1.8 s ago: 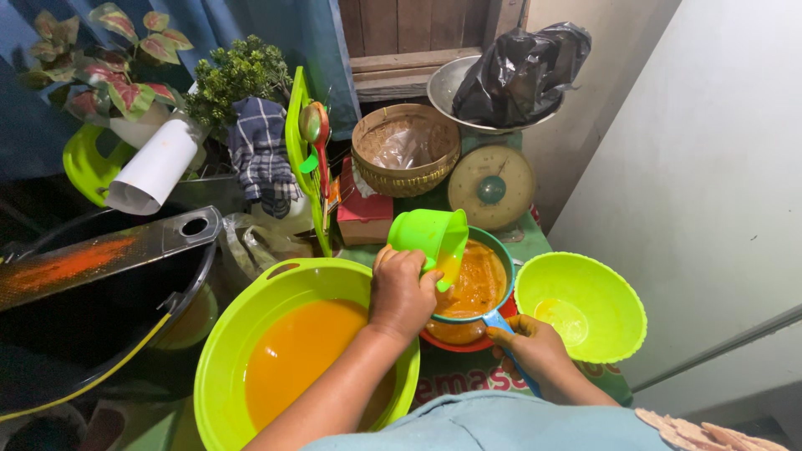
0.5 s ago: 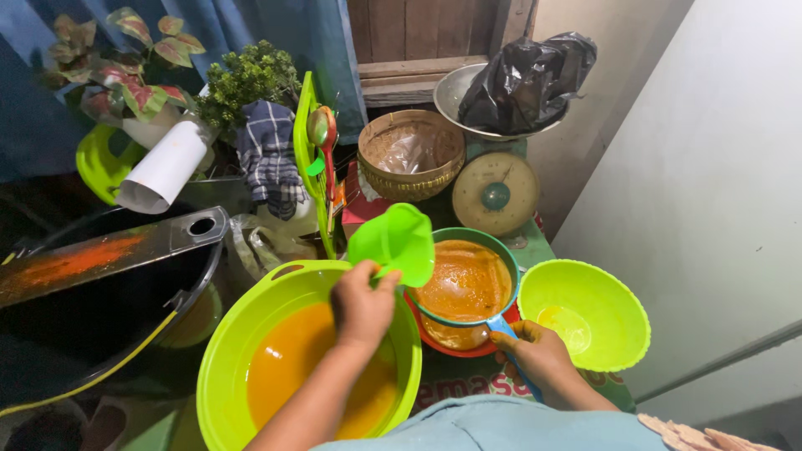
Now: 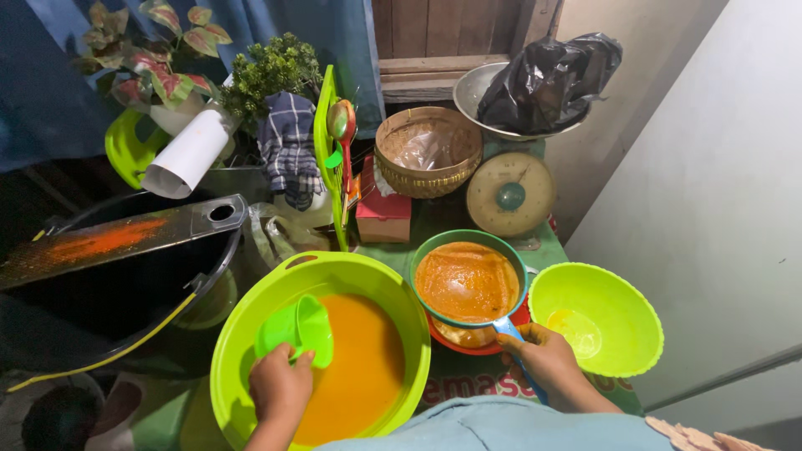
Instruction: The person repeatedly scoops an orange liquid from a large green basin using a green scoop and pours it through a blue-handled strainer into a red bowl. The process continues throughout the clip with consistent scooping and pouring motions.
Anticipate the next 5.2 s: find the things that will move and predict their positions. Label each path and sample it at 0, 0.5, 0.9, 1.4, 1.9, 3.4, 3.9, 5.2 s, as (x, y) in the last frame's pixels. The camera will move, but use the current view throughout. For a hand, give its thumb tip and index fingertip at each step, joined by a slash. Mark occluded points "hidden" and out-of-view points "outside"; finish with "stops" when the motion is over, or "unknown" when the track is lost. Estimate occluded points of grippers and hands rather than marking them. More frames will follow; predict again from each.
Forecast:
green plastic scoop cup: (297, 331) (306, 345) (347, 308) (406, 251) (420, 242) (427, 250) (300, 330) (354, 296)
left hand: (310, 354)/(293, 356) (325, 372)/(308, 372) (340, 329)/(327, 340) (410, 278)/(389, 277) (429, 274)/(412, 273) (434, 284)/(420, 282) (314, 354)/(296, 356) (344, 314)/(339, 325)

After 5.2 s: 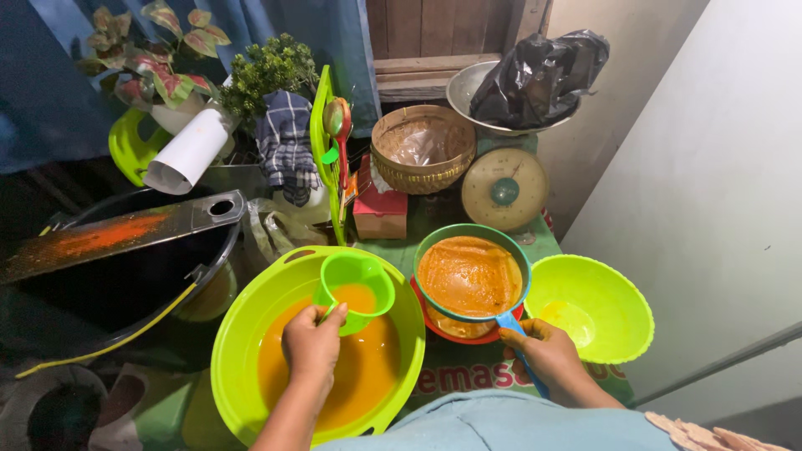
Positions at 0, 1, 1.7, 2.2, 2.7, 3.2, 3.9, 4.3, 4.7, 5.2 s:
green plastic scoop cup: (353, 289) (388, 260) (400, 247) (408, 246) (412, 246) (419, 244) (444, 239) (359, 266) (274, 324) (290, 350)
left hand: (343, 307)/(338, 318) (372, 277)/(375, 284) (404, 275)/(392, 271) (416, 276)/(406, 273) (421, 279)/(413, 278) (428, 282)/(423, 277) (438, 290)/(438, 289) (361, 296)/(348, 294) (296, 359)/(287, 359) (312, 383)/(304, 382)

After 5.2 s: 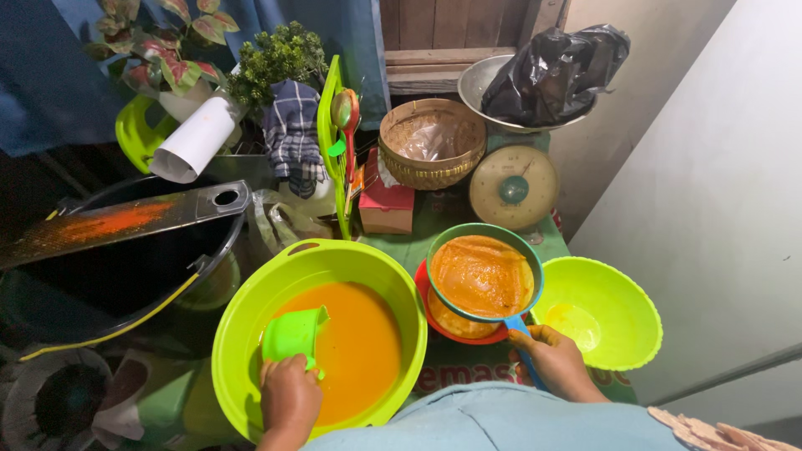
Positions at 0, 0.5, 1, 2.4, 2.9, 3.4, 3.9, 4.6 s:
green plastic scoop cup: (294, 338) (330, 329) (369, 265) (428, 234) (455, 235) (352, 251) (278, 337) (330, 328)
left hand: (315, 372)/(307, 370) (327, 351)/(315, 355) (363, 295)/(353, 297) (434, 275)/(429, 269) (435, 286)/(443, 283) (348, 278)/(336, 280) (298, 368)/(291, 369) (325, 349)/(314, 353)

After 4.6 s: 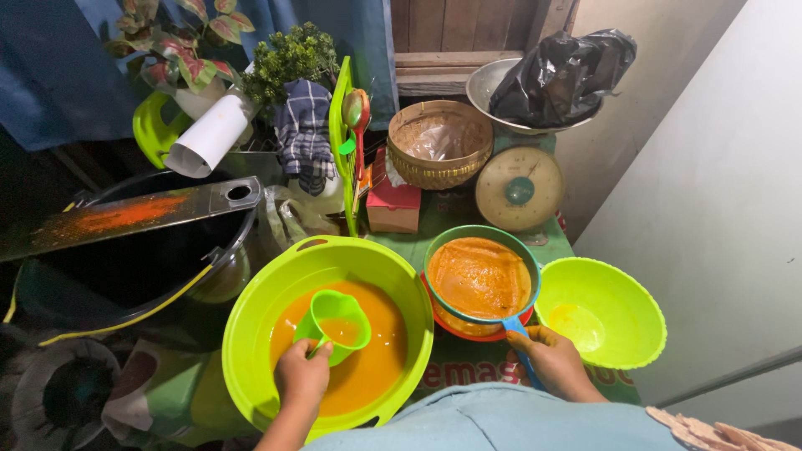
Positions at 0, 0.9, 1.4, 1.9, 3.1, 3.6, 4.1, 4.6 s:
green plastic scoop cup: (335, 324) (400, 240) (412, 232) (419, 232) (435, 233) (460, 234) (370, 261) (298, 319)
left hand: (330, 345)/(318, 348) (397, 267)/(386, 265) (417, 264)/(405, 260) (424, 266)/(414, 264) (438, 274)/(435, 269) (439, 284)/(447, 283) (369, 286)/(356, 284) (316, 351)/(309, 351)

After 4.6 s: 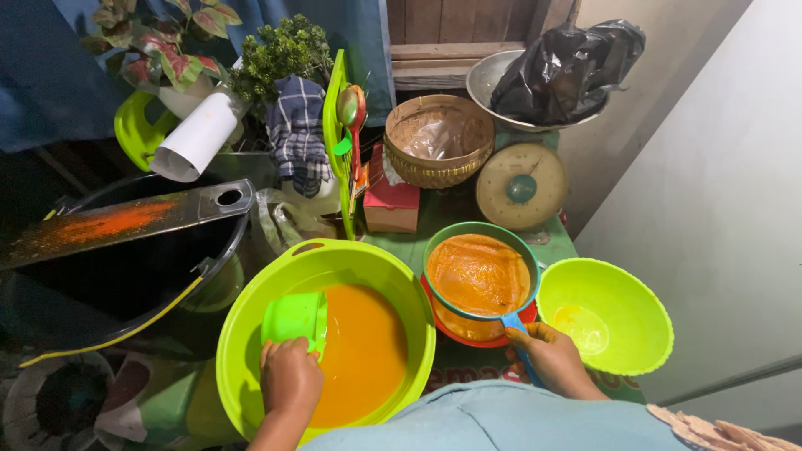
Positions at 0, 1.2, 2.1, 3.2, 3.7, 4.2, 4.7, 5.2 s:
green plastic scoop cup: (296, 322) (390, 257) (432, 231) (465, 231) (368, 248) (288, 325) (332, 326) (372, 265)
left hand: (314, 355)/(308, 354) (384, 287)/(373, 286) (436, 268)/(427, 264) (439, 285)/(452, 281) (370, 280)/(356, 276) (308, 356)/(302, 355) (330, 342)/(317, 343) (362, 290)/(354, 292)

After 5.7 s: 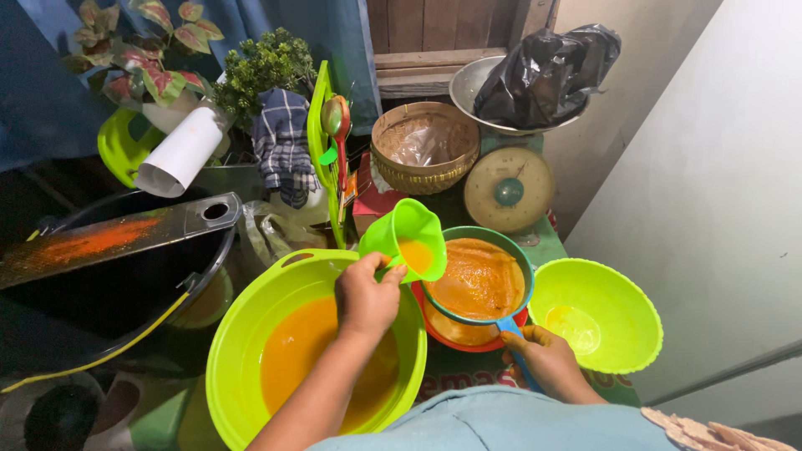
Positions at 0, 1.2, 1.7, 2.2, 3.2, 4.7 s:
green plastic scoop cup: (405, 241) (426, 247) (427, 249) (432, 246) (361, 255) (347, 285)
left hand: (403, 267)/(392, 263) (430, 281)/(419, 281) (433, 282)/(425, 280) (435, 285)/(431, 284) (357, 283)/(346, 285) (338, 309)/(330, 313)

